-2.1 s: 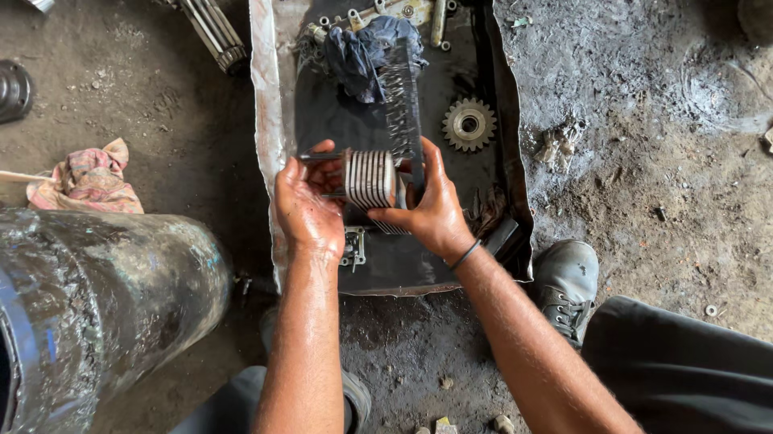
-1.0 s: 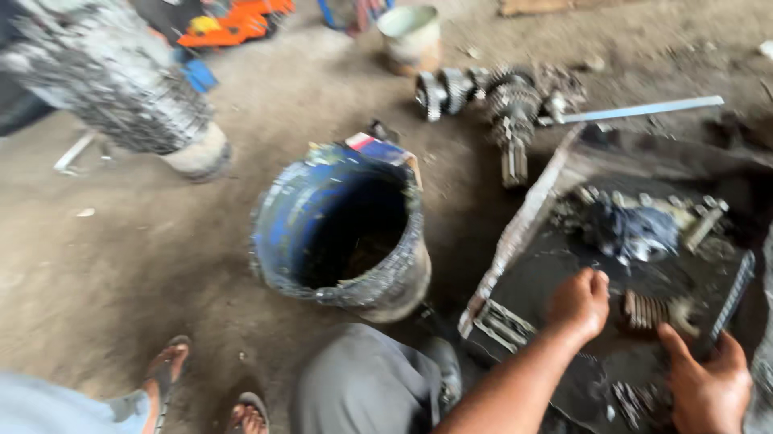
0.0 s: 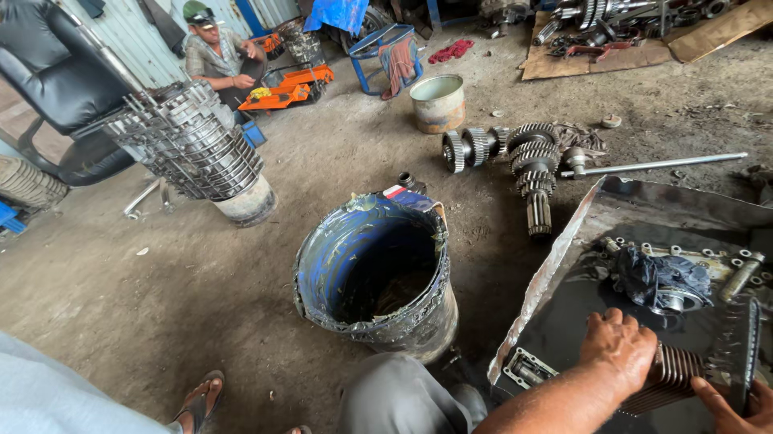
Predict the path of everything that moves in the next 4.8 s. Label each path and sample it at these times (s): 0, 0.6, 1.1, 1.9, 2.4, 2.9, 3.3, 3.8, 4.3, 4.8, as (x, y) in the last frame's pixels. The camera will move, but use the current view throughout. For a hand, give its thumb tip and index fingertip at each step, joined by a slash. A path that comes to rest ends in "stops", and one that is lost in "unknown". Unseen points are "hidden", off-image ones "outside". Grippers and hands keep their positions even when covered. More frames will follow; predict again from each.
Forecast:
left hand: (630, 368)/(636, 339) (622, 364)/(630, 345) (627, 370)/(636, 349) (622, 370)/(632, 346) (624, 375)/(635, 348) (614, 371)/(625, 343) (620, 374)/(630, 345) stops
right hand: (691, 373)/(714, 376) (680, 359)/(706, 355) (684, 363)/(706, 367) (688, 383)/(703, 387) (690, 388)/(721, 394) (684, 380)/(705, 390) (691, 387)/(721, 398) (689, 383)/(707, 395) (693, 386)/(729, 396) (690, 387)/(723, 397)

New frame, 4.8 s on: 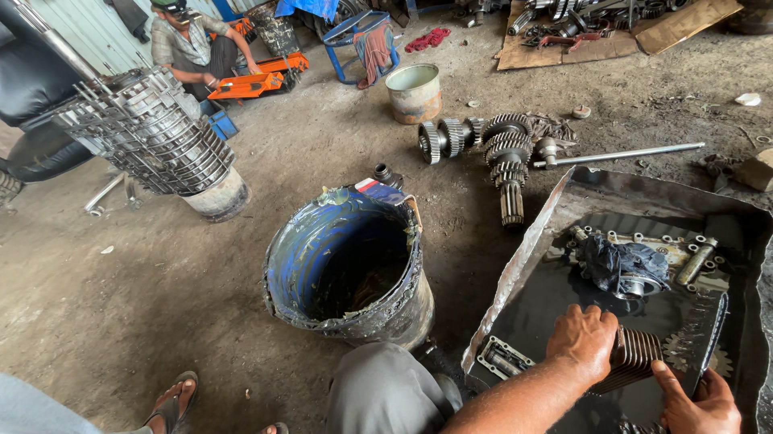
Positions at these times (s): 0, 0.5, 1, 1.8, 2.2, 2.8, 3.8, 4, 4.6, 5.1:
black scrub brush: (710, 344) (708, 341) (695, 337) (702, 341) (697, 333) (708, 347) (711, 343) (709, 342) (709, 345) (703, 342)
right hand: (657, 366)/(686, 375) (658, 364)/(692, 375) (650, 361)/(667, 360) (654, 362)/(674, 364) (644, 361)/(665, 363) (658, 367)/(688, 374) (658, 363)/(680, 369) (658, 363)/(679, 368) (657, 365)/(678, 367) (654, 362)/(674, 363)

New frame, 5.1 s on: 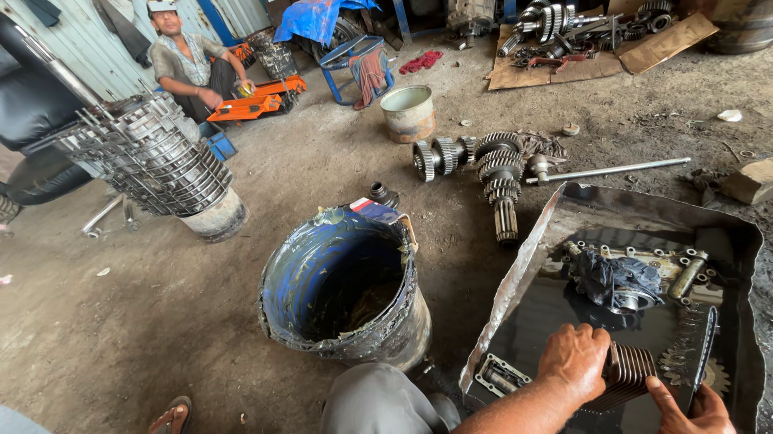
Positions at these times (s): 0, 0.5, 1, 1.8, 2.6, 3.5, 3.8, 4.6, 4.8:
stacked-plate metal oil cooler: (624, 374) (647, 380) (610, 345) (611, 353) (606, 348) (618, 346) (611, 346) (609, 342) (603, 349)
black scrub brush: (700, 358) (730, 371) (683, 347) (650, 321) (652, 339) (685, 403) (659, 325) (660, 358) (646, 356)
left hand: (586, 377)/(590, 345) (609, 386)/(612, 352) (579, 338)/(589, 310) (591, 339)/(598, 313) (586, 333)/(587, 310) (589, 326)/(581, 306) (589, 326)/(582, 304) (594, 339)/(578, 305) (589, 308)/(579, 318)
right hand: (654, 380)/(675, 381) (672, 387)/(704, 391) (669, 394)/(701, 361) (647, 357)/(660, 326) (636, 384)/(652, 346) outside/(685, 421) (640, 369)/(661, 331) (651, 410)/(671, 370) (641, 412)/(658, 371)

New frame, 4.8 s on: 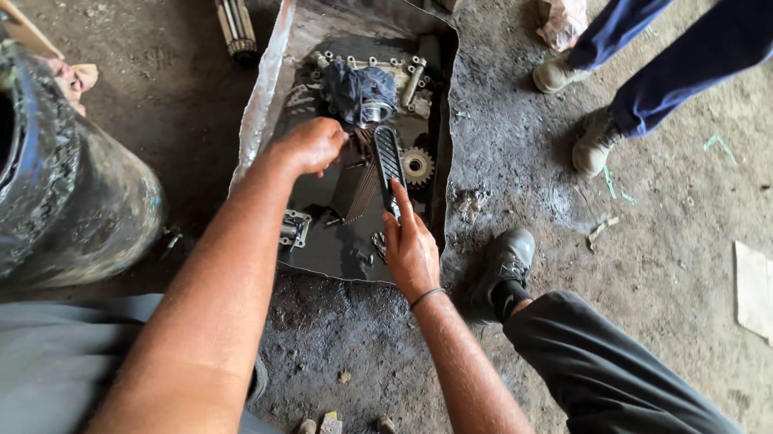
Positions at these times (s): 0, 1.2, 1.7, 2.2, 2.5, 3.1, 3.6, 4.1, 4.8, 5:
stacked-plate metal oil cooler: (359, 175) (355, 184) (358, 178) (362, 168) (358, 145) (358, 164) (352, 165) (357, 164) (354, 165) (348, 172)
black scrub brush: (390, 169) (378, 127) (383, 158) (391, 235) (393, 164) (411, 182) (420, 186) (420, 188) (400, 194) (396, 201)
left hand: (345, 137)/(337, 150) (356, 134)/(352, 149) (344, 128)/(341, 144) (328, 126)/(328, 144) (327, 133)/(326, 155) (311, 168)/(311, 183) (302, 183)/(301, 195) (310, 177)/(310, 186) (311, 173)/(312, 178) (304, 172)/(302, 177)
right hand: (387, 217)/(398, 180) (377, 182)/(387, 141) (376, 208)/(388, 171) (378, 259)/(395, 228) (381, 203)/(398, 177) (404, 209)/(413, 190) (409, 209)/(415, 189) (411, 204)/(417, 187) (393, 217)/(401, 201) (391, 222)/(397, 205)

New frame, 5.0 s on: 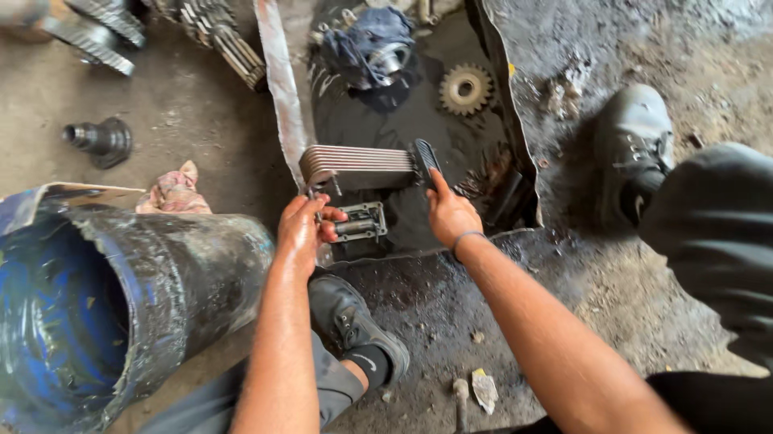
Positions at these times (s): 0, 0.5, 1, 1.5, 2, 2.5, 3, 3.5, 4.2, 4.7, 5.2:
black scrub brush: (428, 165) (371, 168) (391, 161) (335, 144) (323, 154) (339, 159) (345, 153) (337, 157) (404, 157) (448, 148) (448, 157)
left hand: (317, 196)/(324, 197) (290, 178)/(306, 214) (288, 182)/(308, 207) (295, 168)/(306, 195) (290, 178)/(302, 203) (292, 176)/(303, 202) (292, 175)/(304, 199) (290, 179)/(303, 204) (301, 198)/(317, 205) (295, 189)/(306, 194) (314, 215)/(313, 221)
right hand: (430, 191)/(434, 168) (382, 211)/(377, 176) (392, 193)/(391, 159) (347, 201)/(345, 156) (349, 204)/(345, 167) (351, 205)/(352, 169) (369, 210)/(366, 169) (367, 213)/(360, 165) (405, 198)/(411, 165) (455, 168)/(455, 156) (454, 177)/(458, 162)

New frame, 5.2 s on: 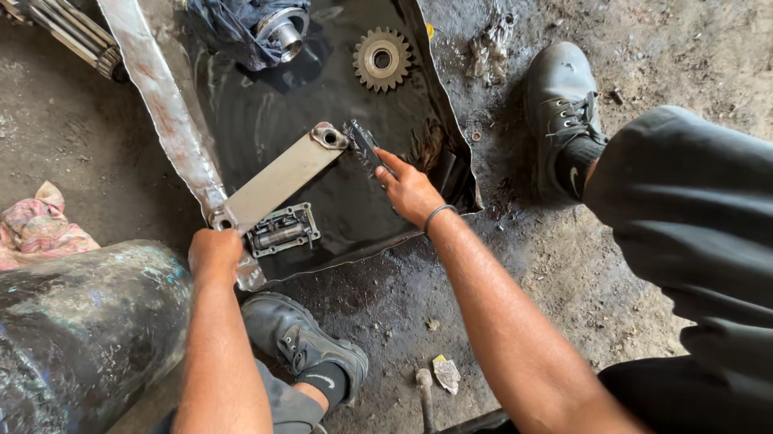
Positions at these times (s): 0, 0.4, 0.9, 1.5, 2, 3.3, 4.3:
stacked-plate metal oil cooler: (279, 178) (294, 180) (280, 163) (287, 158) (276, 174) (283, 176) (285, 174)
black scrub brush: (366, 148) (381, 154) (382, 172) (376, 149) (345, 143) (336, 140) (375, 156)
left hand: (231, 239)/(233, 245) (240, 226)/(230, 232) (209, 177)/(216, 186) (279, 140)/(250, 139) (279, 152)/(277, 161) stops
right hand: (378, 171)/(379, 150) (393, 174)/(390, 153) (398, 192)/(394, 172) (392, 179)/(389, 152) (367, 172)/(357, 143) (361, 172)/(348, 142) (390, 192)/(383, 162)

